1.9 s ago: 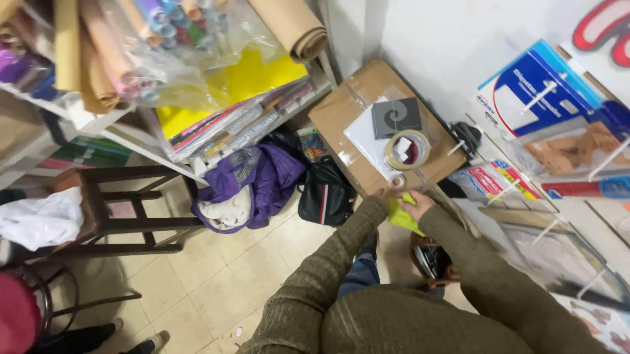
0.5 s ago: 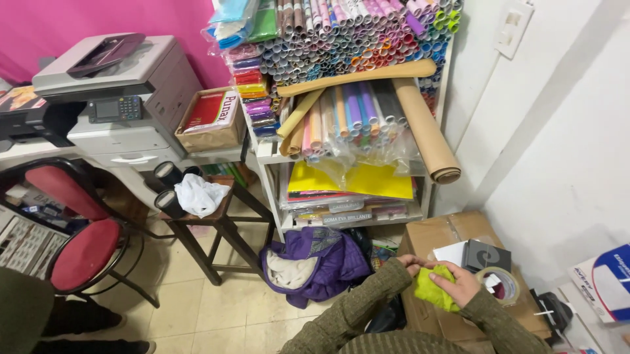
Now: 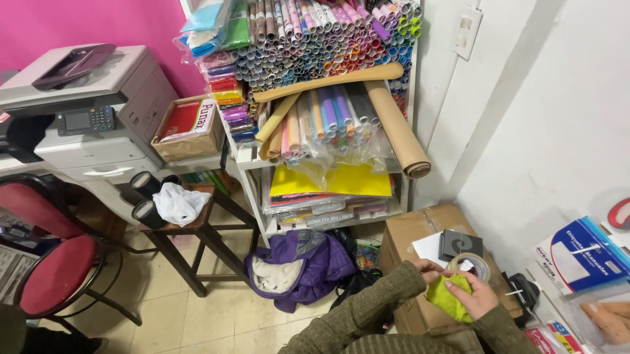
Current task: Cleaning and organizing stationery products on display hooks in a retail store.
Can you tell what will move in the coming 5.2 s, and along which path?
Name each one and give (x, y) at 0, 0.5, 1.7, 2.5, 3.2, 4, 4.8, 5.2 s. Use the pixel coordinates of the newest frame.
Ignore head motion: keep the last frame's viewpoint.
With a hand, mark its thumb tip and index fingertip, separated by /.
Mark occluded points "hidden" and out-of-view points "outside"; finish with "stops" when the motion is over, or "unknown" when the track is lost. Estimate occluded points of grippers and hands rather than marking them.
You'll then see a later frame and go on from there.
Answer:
yellow-green cleaning cloth: (450, 296) (502, 330) hidden outside (453, 344) (454, 318) (462, 321) outside
small clear tape roll: hidden hidden hidden outside (458, 294) (461, 276) (467, 280) (467, 280)
left hand: (433, 276)/(440, 272) (491, 306)/(497, 299) unknown
right hand: (448, 286)/(444, 274) (498, 325)/(505, 304) unknown

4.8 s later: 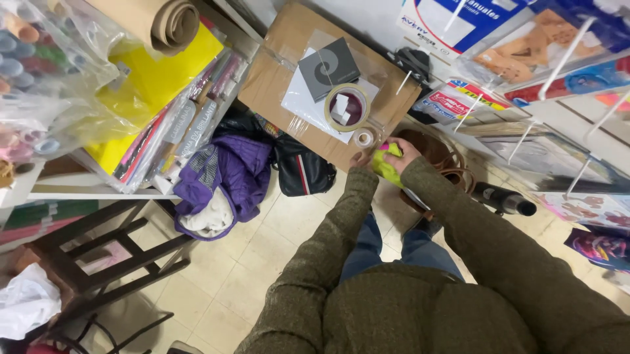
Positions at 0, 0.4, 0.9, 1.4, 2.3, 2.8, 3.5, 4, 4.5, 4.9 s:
yellow-green cleaning cloth: (387, 164) (476, 194) outside hidden outside (446, 234) (383, 168) (376, 159) (443, 179) outside
small clear tape roll: hidden hidden hidden hidden outside (416, 200) (367, 146) (359, 135) (366, 138) (366, 138)
left hand: (358, 153)/(362, 149) (439, 165)/(445, 153) outside unknown
right hand: (380, 154)/(389, 137) (468, 186)/(473, 172) outside unknown

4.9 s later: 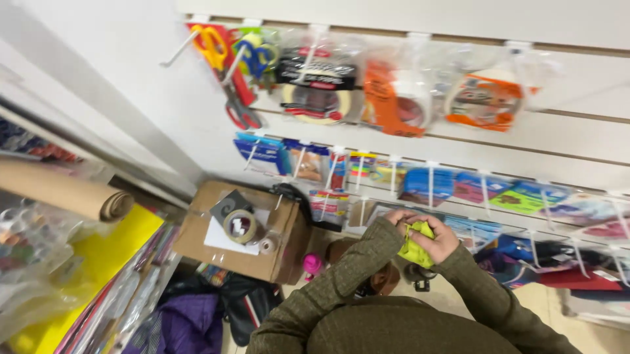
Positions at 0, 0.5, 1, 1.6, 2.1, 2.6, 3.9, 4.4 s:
yellow-green cleaning cloth: (417, 245) (613, 145) outside (363, 244) (274, 279) (288, 274) (581, 250) outside
white metal display hook: hidden outside outside (334, 226) (236, 260) (237, 240) (236, 234) (236, 234)
left hand: (404, 218)/(413, 211) (572, 160)/(576, 122) (544, 175)/(544, 145) (330, 234)/(318, 219) (244, 259)/(242, 255) (244, 261)/(247, 255) (553, 227)/(566, 223) (629, 203)/outside
right hand: (404, 235)/(407, 220) (624, 121)/outside outside (347, 217)/(352, 219) (250, 268)/(262, 262) (275, 258)/(284, 256) (596, 230)/(591, 221) outside

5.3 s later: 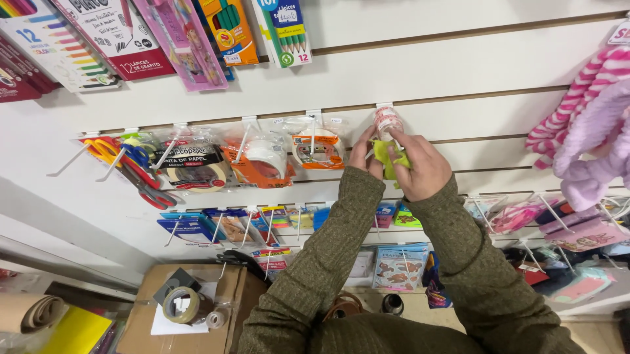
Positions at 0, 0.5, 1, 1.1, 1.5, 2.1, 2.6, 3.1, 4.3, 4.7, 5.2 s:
yellow-green cleaning cloth: (388, 158) (401, 174) (387, 220) (344, 248) (262, 320) (244, 343) (241, 332) (245, 304) (373, 175) (349, 212) (240, 289)
white metal display hook: (387, 116) (314, 136) stops
small red-printed tape roll: (391, 128) (393, 136) (372, 196) (327, 228) (245, 310) (227, 332) (224, 321) (203, 317) stops
small red-printed tape roll: (389, 122) (391, 131) (391, 131) (391, 131) hidden hidden hidden hidden (360, 137) (328, 189) (199, 282)
small red-printed tape roll: (386, 112) (315, 130) stops
left hand: (383, 153)/(371, 129) (381, 163)/(375, 128) (354, 220)/(354, 185) (322, 246)/(313, 219) (256, 317)/(255, 313) (227, 331)/(232, 328) (241, 338)/(238, 330) (237, 286)/(250, 286) (359, 156)/(356, 124) (338, 211)/(334, 177) (241, 301)/(234, 279)
right hand: (394, 149)/(393, 134) (394, 163)/(407, 134) (391, 208)/(401, 194) (344, 237)/(346, 224) (255, 309)/(251, 300) (234, 343)/(231, 329) (232, 329)/(233, 315) (235, 300)/(236, 290) (369, 168)/(377, 136) (356, 207)/(366, 181) (238, 281)/(239, 270)

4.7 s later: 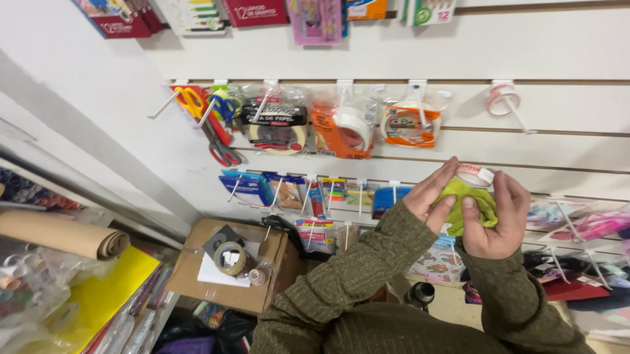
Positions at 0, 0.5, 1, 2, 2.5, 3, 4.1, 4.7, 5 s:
yellow-green cleaning cloth: (467, 205) (311, 266) (278, 316) (286, 308) (341, 297) (457, 230) (514, 212) (307, 286) (287, 328)
small red-printed tape roll: (474, 176) (289, 253) (254, 301) (243, 293) stops
small red-printed tape roll: (503, 102) (503, 102) (503, 102) (503, 102) (503, 102) (503, 102) (536, 174) (282, 260) (264, 306)
left hand: (450, 202)/(456, 162) (305, 277)/(299, 254) (277, 311)/(269, 294) (274, 311)/(269, 293) (335, 284)/(341, 278) (431, 215)/(438, 199) (496, 196)/(511, 160) (296, 279)/(288, 253) (274, 303)/(286, 303)
right hand: (473, 199)/(503, 172) (309, 258)/(311, 246) (272, 309)/(265, 294) (275, 306)/(278, 292) (328, 289)/(330, 271) (452, 218)/(457, 206) (506, 212)/(553, 176) (307, 281)/(306, 249) (282, 323)/(277, 296)

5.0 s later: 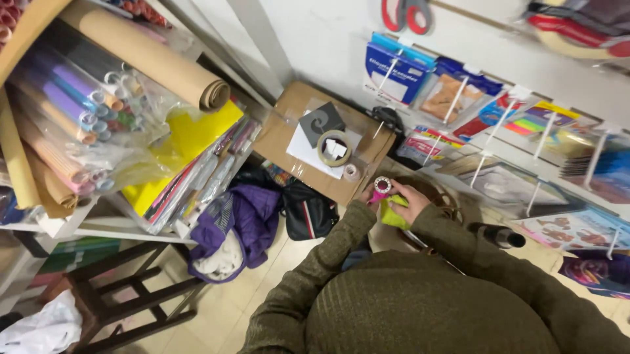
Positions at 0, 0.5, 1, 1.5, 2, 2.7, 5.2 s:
yellow-green cleaning cloth: (394, 211) (368, 186) (374, 182) (455, 202) outside outside (416, 178)
small red-printed tape roll: (382, 185) (354, 162) (348, 148) (354, 151) (354, 151) (354, 151) hidden
small red-printed tape roll: outside outside outside outside outside outside (348, 152)
left hand: (375, 179)/(385, 183) (363, 179)/(361, 168) (364, 173)/(367, 162) (435, 179)/(435, 168) outside outside (401, 166)/(386, 152)
right hand: (389, 205)/(391, 178) (360, 181)/(363, 164) (366, 177)/(369, 160) (448, 191)/(448, 174) outside outside (406, 169)/(408, 160)

